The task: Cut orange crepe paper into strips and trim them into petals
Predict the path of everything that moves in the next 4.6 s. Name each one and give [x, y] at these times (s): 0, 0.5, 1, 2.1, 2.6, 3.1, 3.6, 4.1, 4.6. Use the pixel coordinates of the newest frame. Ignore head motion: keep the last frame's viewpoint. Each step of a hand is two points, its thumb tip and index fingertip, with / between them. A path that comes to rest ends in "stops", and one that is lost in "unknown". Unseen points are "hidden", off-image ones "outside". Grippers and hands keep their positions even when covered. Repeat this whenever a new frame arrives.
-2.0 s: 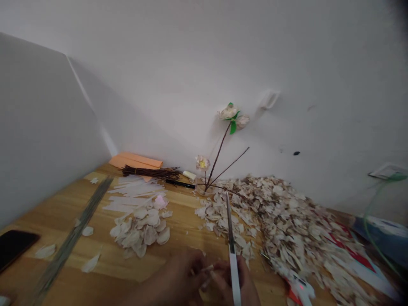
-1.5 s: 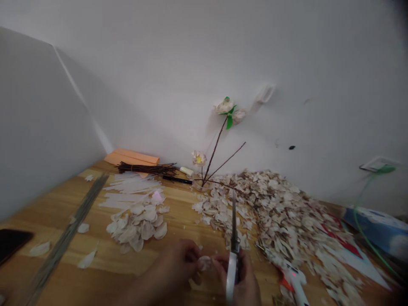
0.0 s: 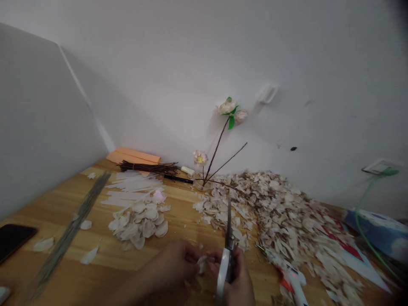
white-handled scissors: [228, 245] [233, 242] [227, 236] [226, 253] hidden hidden hidden hidden hidden
small pale petal: [202, 263] [203, 261] [164, 219] hidden hidden hidden hidden hidden hidden
orange crepe paper with yellow insert: [134, 157] [134, 157] [134, 157] [134, 157] [130, 155] [133, 141] [117, 170] [140, 182] [137, 184]
left hand: [200, 274]/[212, 276] [198, 270]/[207, 274] [163, 220]/[165, 219] [141, 191]/[139, 197] [116, 167]/[115, 168] [119, 170]/[120, 171] [124, 177]/[125, 174] [133, 196]/[144, 183] [126, 191]/[145, 178]
right hand: [210, 259]/[219, 252] [214, 257]/[223, 250] [230, 260]/[234, 258] [233, 257]/[229, 247] [149, 155]/[152, 153] [151, 144]/[153, 142] [134, 206]/[130, 200] [163, 185]/[167, 176] [167, 184]/[171, 180]

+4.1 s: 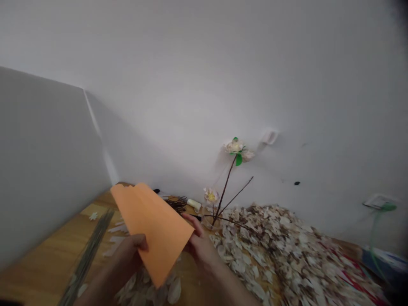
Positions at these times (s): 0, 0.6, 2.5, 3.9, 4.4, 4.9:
orange crepe paper with yellow insert: [154, 229] [154, 234] [154, 249] hidden [192, 287] [199, 300]
left hand: [148, 249]/[159, 229] [144, 246]/[159, 223] [151, 221]/[159, 220] unknown
right hand: [180, 232]/[181, 219] [190, 237]/[191, 228] [169, 233]/[175, 237] [178, 249]/[187, 224] [212, 272]/[210, 264] [204, 305]/[205, 270]

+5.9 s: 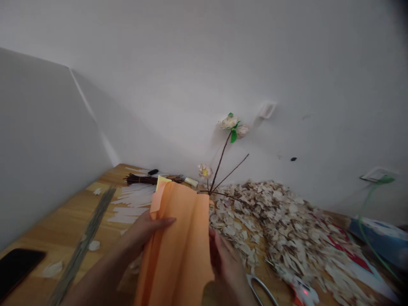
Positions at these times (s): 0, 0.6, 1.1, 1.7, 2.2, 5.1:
orange crepe paper with yellow insert: [177, 244] [167, 243] [187, 247] [193, 244] [184, 241] [200, 298]
left hand: [178, 218]/[180, 212] [169, 217]/[180, 228] [179, 216]/[181, 213] [177, 220]/[181, 210] [176, 216]/[183, 213] outside/[190, 304]
right hand: [217, 232]/[204, 229] [191, 250]/[183, 236] [213, 232]/[212, 239] [232, 231]/[230, 238] [211, 225]/[210, 228] [244, 291]/[246, 257]

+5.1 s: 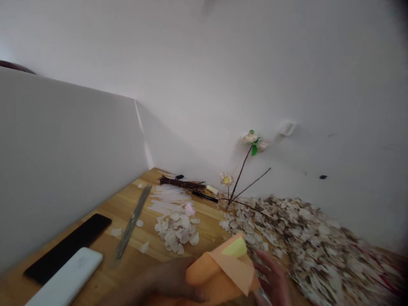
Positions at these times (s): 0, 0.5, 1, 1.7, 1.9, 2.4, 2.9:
orange crepe paper with yellow insert: [221, 269] [205, 257] [202, 244] [195, 277] [198, 284] [198, 273] [199, 274]
left hand: [207, 303]/[214, 271] [196, 252]/[194, 242] [190, 238]/[191, 233] [182, 239]/[190, 236] [184, 253]/[197, 245] outside/[203, 299] outside/[195, 303]
right hand: [260, 275]/[263, 253] [227, 285]/[223, 264] [212, 264]/[212, 249] outside outside outside outside

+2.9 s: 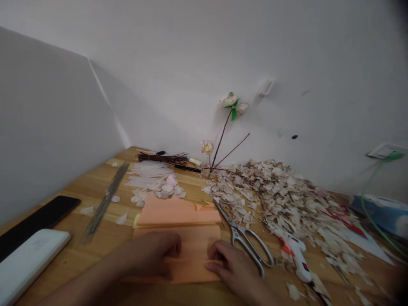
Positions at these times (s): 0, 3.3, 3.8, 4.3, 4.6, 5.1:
orange crepe paper with yellow insert: [180, 234] [176, 241] stops
right hand: [210, 262]/[212, 262] [207, 267]/[212, 267] [207, 265]/[211, 267] [205, 294]/[201, 250] [207, 297]/[197, 273] [212, 299]/[197, 275]

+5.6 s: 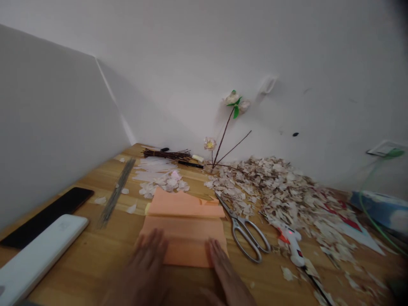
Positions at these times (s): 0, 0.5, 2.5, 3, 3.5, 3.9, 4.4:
white-handled scissors: [234, 218] [234, 218] hidden [255, 281] [252, 281] [252, 283] [253, 285]
orange crepe paper with yellow insert: [184, 229] [183, 228] [177, 225] stops
left hand: [168, 277]/[170, 243] [149, 276]/[170, 257] [211, 250]/[207, 251] [210, 249]/[206, 251] [210, 251]/[206, 252] stops
right hand: [204, 288]/[209, 246] [219, 283]/[211, 263] unknown

